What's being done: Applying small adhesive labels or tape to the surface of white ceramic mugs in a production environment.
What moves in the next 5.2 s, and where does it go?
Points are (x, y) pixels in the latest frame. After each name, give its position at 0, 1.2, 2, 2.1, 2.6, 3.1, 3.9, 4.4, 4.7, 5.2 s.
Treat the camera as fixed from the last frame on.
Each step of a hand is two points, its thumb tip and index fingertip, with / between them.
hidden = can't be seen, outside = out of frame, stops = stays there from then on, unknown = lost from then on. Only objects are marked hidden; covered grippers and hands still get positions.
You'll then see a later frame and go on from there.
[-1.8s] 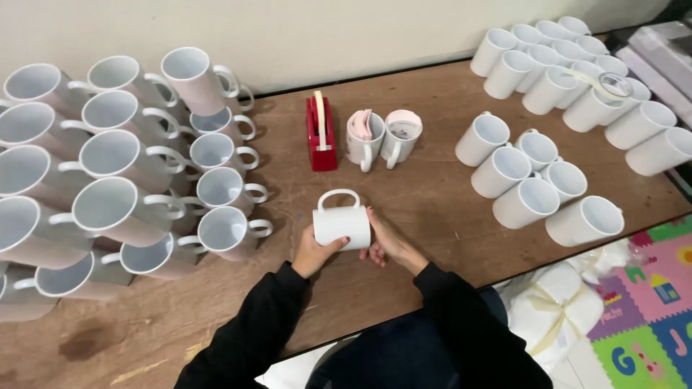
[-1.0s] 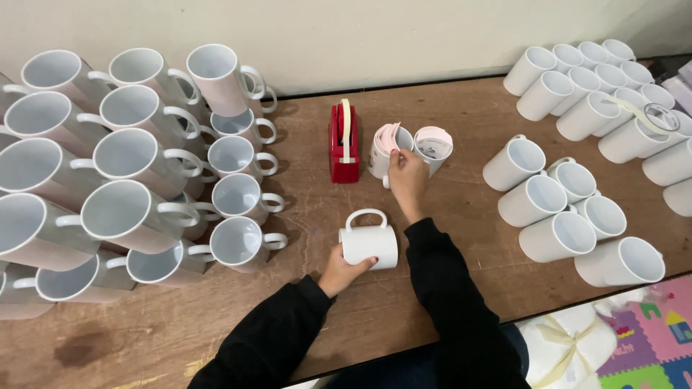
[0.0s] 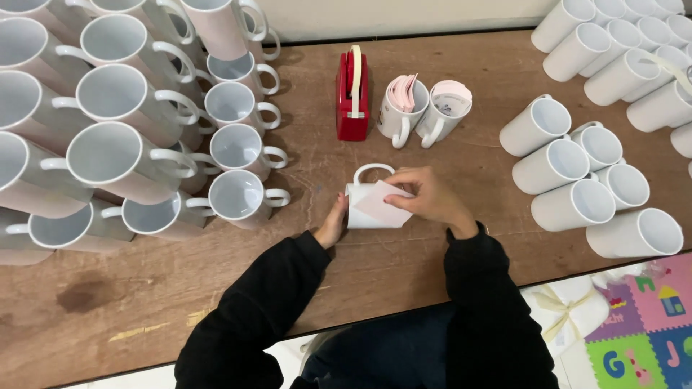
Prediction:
left hand: (345, 188)/(371, 187) (375, 228)/(369, 190) stops
right hand: (387, 199)/(379, 186) (385, 231)/(391, 188) (406, 209)/(398, 182) (405, 208)/(399, 181) (405, 209)/(398, 189) (407, 209)/(401, 190) (408, 213)/(403, 188) (400, 159)/(400, 149) (363, 106)/(361, 110) (357, 121)/(358, 122)

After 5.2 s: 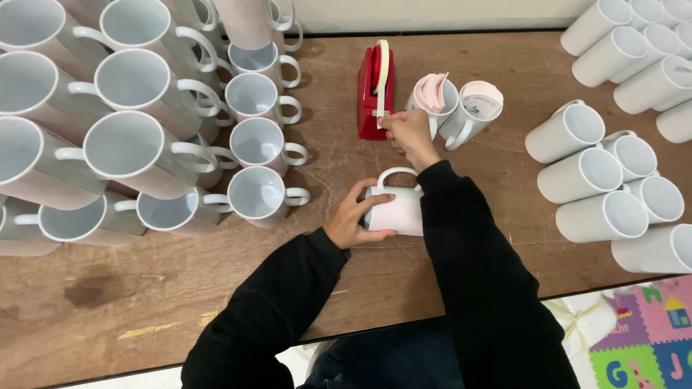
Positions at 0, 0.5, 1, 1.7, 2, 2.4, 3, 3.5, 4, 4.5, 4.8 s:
white ceramic mug: (394, 210) (392, 211) (396, 212) (401, 213) (399, 213) (400, 211) (399, 210) (404, 203) (401, 197) (400, 196) (395, 197)
pink paper label: (395, 214) (393, 215) (397, 217) (402, 218) (399, 217) (398, 215) (393, 215) (404, 203) (402, 196) stops
small piece of tape: hidden (383, 114) (407, 121) (449, 213) (416, 195) (405, 195) hidden hidden hidden hidden hidden
left hand: (395, 233)/(391, 199) (394, 234)/(390, 199) (393, 236)/(389, 201) (397, 235)/(394, 198) (397, 235)/(393, 199) (397, 235)/(394, 198) (396, 235)/(392, 198) (401, 222)/(393, 180) (396, 210)/(389, 215) (393, 210)/(383, 220) (392, 213)/(381, 221)
right hand: (381, 120)/(381, 122) (382, 123)/(387, 129) (411, 124)/(410, 123) (446, 226)/(451, 213) (410, 201)/(413, 198) (404, 201)/(410, 192) (408, 203)/(403, 192) (413, 226)/(421, 188) (415, 216)/(420, 177) (434, 186)/(444, 141) (384, 114)/(386, 111)

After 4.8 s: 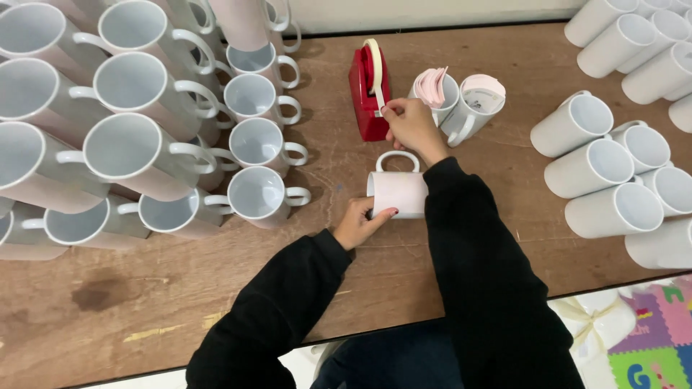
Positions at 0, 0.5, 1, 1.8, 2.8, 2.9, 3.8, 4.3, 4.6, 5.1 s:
pink paper label: hidden hidden hidden hidden hidden hidden hidden (483, 85) (490, 86) (417, 192)
small piece of tape: hidden hidden (392, 115) (409, 214) (398, 216) hidden hidden hidden hidden hidden
left hand: (393, 210)/(383, 220) (393, 208)/(379, 220) (394, 209)/(380, 221) (395, 208)/(382, 219) (390, 209)/(385, 215) (390, 213)/(388, 216) (399, 211)/(398, 205) (404, 212)/(402, 207) (401, 210)/(400, 206) (380, 202)/(392, 200)
right hand: (383, 111)/(385, 108) (383, 118)/(383, 119) (395, 130)/(395, 134) (411, 213)/(417, 206) (396, 216)/(410, 185) (392, 231)/(415, 182) (461, 208)/(455, 169) (483, 103)/(497, 90) (501, 86)/(502, 84) (409, 199)/(413, 191)

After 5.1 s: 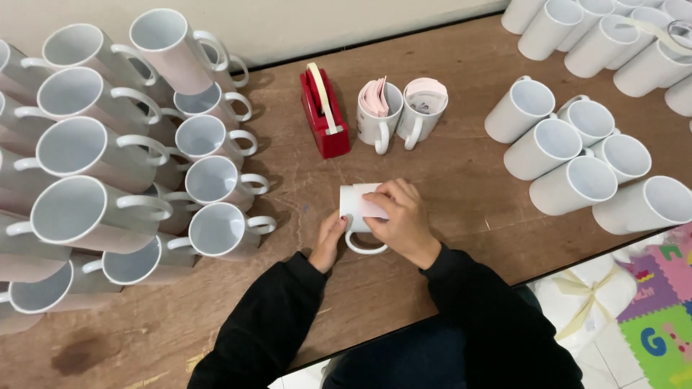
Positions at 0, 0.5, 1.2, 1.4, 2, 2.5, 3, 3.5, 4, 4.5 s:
pink paper label: (371, 200) (367, 201) (370, 205) (370, 204) (370, 204) (369, 203) (370, 202) (369, 204) (359, 209) (358, 208)
left hand: (344, 215)/(357, 211) (352, 216)/(360, 213) (375, 221)/(364, 190) (375, 221)/(361, 188) (376, 220)/(364, 189) (376, 219)/(362, 187) (376, 216)/(363, 186) (376, 222)/(361, 190) stops
right hand: (366, 209)/(366, 200) (376, 211)/(379, 185) (387, 236)/(390, 183) (388, 230)/(388, 180) (397, 205)/(390, 182) (398, 208)/(390, 180) (398, 210)/(393, 178) (397, 215)/(389, 180) (333, 127)/(334, 124) (338, 137)/(336, 135)

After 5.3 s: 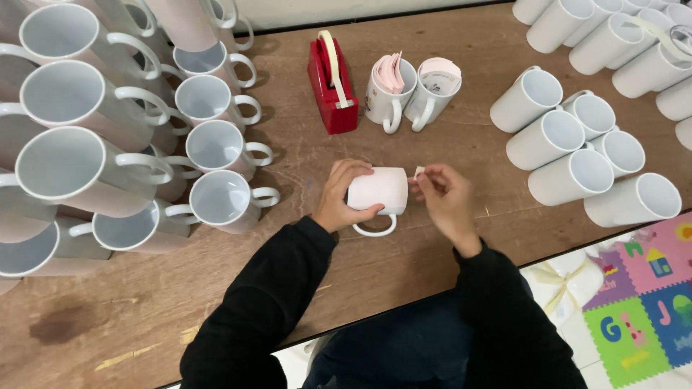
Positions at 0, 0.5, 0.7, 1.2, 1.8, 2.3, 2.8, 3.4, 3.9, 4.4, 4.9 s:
white ceramic mug: (377, 191) (379, 189) (377, 187) (375, 185) (377, 179) (373, 174) (359, 172) (366, 173) stops
pink paper label: (377, 188) (379, 187) (377, 185) (374, 185) (377, 172) (373, 164) (359, 162) (366, 162) stops
small piece of tape: (418, 172) (381, 162) (378, 161) (374, 167) hidden hidden hidden hidden hidden hidden hidden
small piece of tape: hidden hidden hidden hidden hidden hidden (341, 101) (355, 118) (389, 177) (382, 178) (380, 178)
left hand: (386, 205)/(373, 172) (385, 205)/(372, 173) (385, 205)/(372, 172) (385, 204)/(372, 171) (383, 187)/(368, 158) (380, 176)/(365, 152) (378, 175)/(364, 151) (379, 176)/(365, 152) (381, 178)/(368, 152) (380, 177)/(366, 154) (377, 170)/(367, 153)
right hand: (421, 176)/(420, 173) (381, 164)/(381, 163) (377, 165)/(378, 163) (377, 166)/(380, 164) (401, 156)/(387, 163) (398, 141)/(398, 110) (344, 102)/(342, 101) (354, 114)/(358, 120) (391, 174)/(389, 159) (387, 179)/(398, 168) (386, 179)/(399, 172)

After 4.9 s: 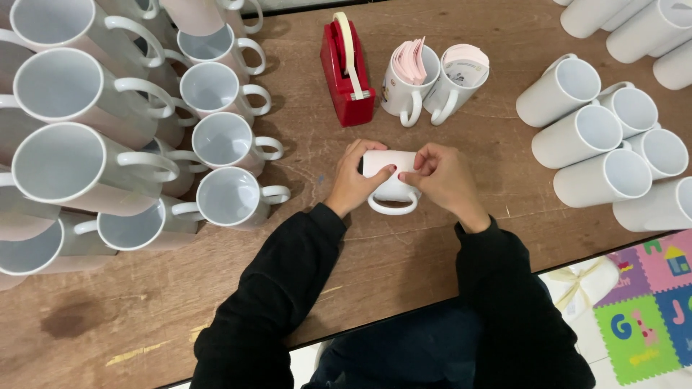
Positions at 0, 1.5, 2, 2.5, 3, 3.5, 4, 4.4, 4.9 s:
white ceramic mug: (390, 176) (393, 183) (294, 118) (178, 29) (185, 30) stops
white ceramic mug: (602, 178) (602, 178) (602, 178) (602, 178) (602, 178) (602, 178) (634, 172) (669, 223) (396, 184)
pink paper label: (389, 164) (394, 171) (299, 151) (185, 59) (191, 57) (200, 52) stops
left hand: (395, 168)/(385, 149) (390, 166)/(380, 146) (220, 123)/(185, 90) (252, 85)/(225, 56) (251, 71)/(220, 51) (520, 129)/(538, 100) (623, 208)/(613, 201) (626, 249)/(621, 241) (391, 186)/(384, 187)
right hand: (404, 179)/(419, 171) (378, 234)/(384, 205) (346, 108)/(352, 126) (213, 5)/(235, 31) (230, 24)/(235, 33) (535, 106)/(541, 94) (617, 193)/(672, 191) (601, 245)/outside (401, 214)/(417, 161)

